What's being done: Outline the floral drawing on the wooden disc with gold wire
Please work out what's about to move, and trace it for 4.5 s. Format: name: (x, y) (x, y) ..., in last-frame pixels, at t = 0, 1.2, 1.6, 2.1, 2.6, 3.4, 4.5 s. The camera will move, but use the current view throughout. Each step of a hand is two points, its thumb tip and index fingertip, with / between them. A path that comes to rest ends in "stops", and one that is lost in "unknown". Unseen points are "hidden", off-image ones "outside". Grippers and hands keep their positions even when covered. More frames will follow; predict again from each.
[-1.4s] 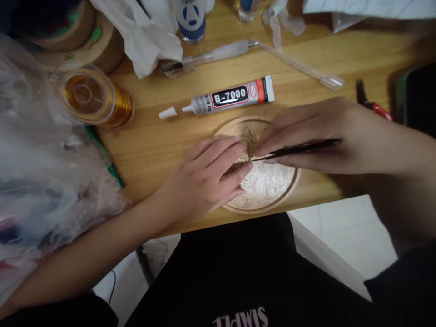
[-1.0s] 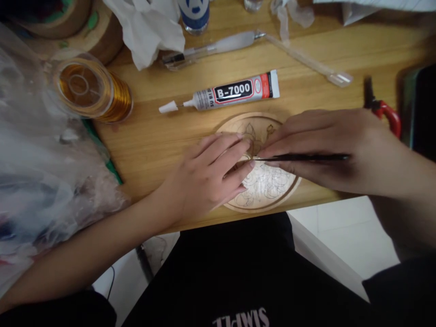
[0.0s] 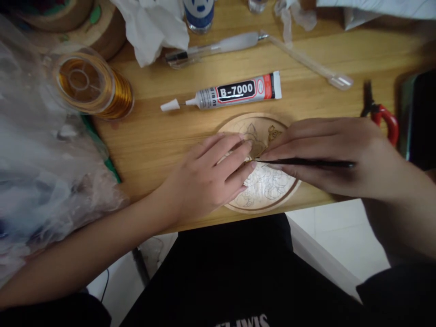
black tweezers: (305, 163) (302, 174) (297, 182) (302, 176) (334, 179) (317, 162) (317, 174)
right hand: (276, 170)/(264, 167) (270, 172)/(262, 166) (269, 176)/(262, 167) (273, 173)/(267, 164) (290, 173)/(295, 158) (284, 165)/(273, 158) (281, 174)/(271, 165)

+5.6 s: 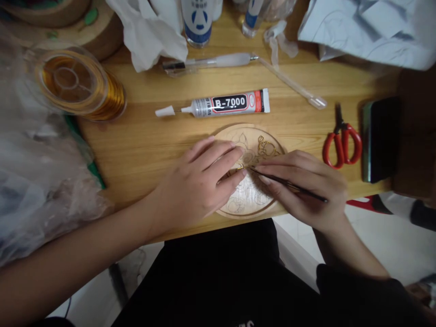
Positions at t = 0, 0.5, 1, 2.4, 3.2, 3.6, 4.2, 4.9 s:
black tweezers: (290, 184) (288, 182) (290, 182) (292, 185) (295, 186) (295, 185) (328, 203) (324, 185)
left hand: (234, 184)/(240, 174) (233, 184)/(241, 175) (232, 185)/(243, 174) (230, 184)/(244, 173) (228, 184)/(245, 173) (228, 184)/(245, 173) (233, 212)/(245, 162) (243, 227)/(244, 182)
right hand: (264, 181)/(255, 173) (262, 180)/(253, 173) (262, 179)/(256, 169) (264, 177)/(259, 169) (265, 178)/(263, 168) (267, 179)/(264, 167) (295, 185)/(313, 177) (295, 172)/(306, 164)

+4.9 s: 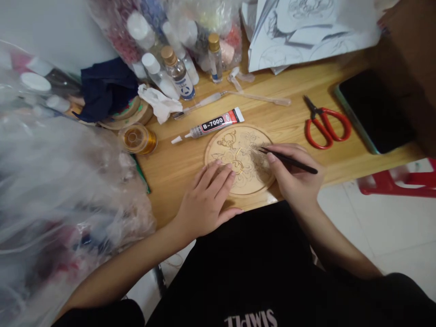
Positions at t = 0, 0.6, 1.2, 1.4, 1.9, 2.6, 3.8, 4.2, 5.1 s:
black tweezers: (288, 160) (287, 160) (273, 151) (269, 144) (272, 172) (261, 179) (261, 178) (278, 164) (273, 142)
left hand: (243, 210)/(235, 173) (244, 198)/(240, 167) (247, 202)/(242, 170) (246, 202)/(241, 172) (243, 203)/(237, 173) (242, 203)/(235, 177) (243, 198)/(237, 177) (240, 196)/(237, 176) (246, 207)/(242, 172)
right hand: (268, 156)/(267, 147) (266, 156)/(265, 146) (255, 158)/(245, 153) (252, 151)/(242, 148) (260, 178)/(249, 158) (254, 187)/(245, 166) (255, 182)/(246, 162) (268, 173)/(259, 150) (258, 152)/(247, 143)

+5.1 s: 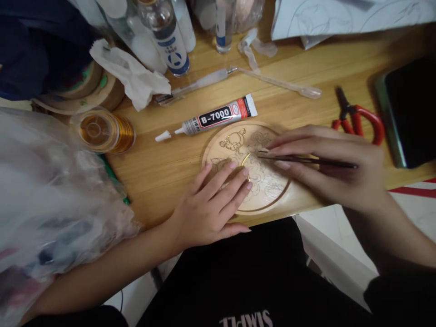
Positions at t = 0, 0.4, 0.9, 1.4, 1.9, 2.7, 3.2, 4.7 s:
black tweezers: (307, 160) (288, 157) (283, 157) (281, 178) (276, 182) (289, 176) (281, 169) (276, 180)
left hand: (253, 230)/(250, 184) (254, 227)/(249, 183) (253, 223)/(247, 183) (251, 223)/(248, 183) (253, 224)/(247, 184) (251, 223)/(247, 183) (251, 221)/(248, 183) (249, 216)/(247, 183)
right hand: (278, 166)/(268, 156) (266, 167)/(253, 163) (262, 167)/(250, 163) (256, 179)/(249, 167) (257, 182)/(244, 171) (265, 179)/(254, 168) (263, 174)/(250, 168) (256, 178)/(245, 170)

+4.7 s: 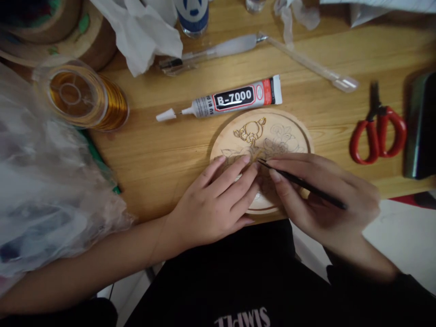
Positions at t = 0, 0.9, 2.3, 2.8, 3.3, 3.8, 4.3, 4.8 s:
black tweezers: (302, 183) (321, 179) (312, 162) (313, 159) (316, 155) (319, 152) (315, 170) (304, 181)
right hand: (274, 178)/(267, 168) (286, 176)/(280, 164) (284, 166)/(275, 160) (285, 165)/(276, 159) (287, 161)/(277, 155) (286, 159)/(279, 153) (284, 166)/(276, 160) (278, 173)/(276, 163)

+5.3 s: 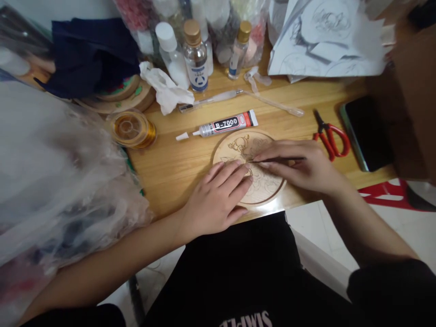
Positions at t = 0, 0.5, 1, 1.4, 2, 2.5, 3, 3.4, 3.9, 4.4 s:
black tweezers: (278, 160) (279, 150) (283, 150) (285, 151) (286, 150) (286, 156) (284, 162) (282, 162) (283, 161) (281, 167)
right hand: (262, 166)/(253, 163) (263, 160)/(257, 156) (267, 159)/(261, 155) (269, 159)/(263, 154) (268, 159)/(263, 155) (267, 160)/(261, 154) (267, 166)/(261, 155) stops

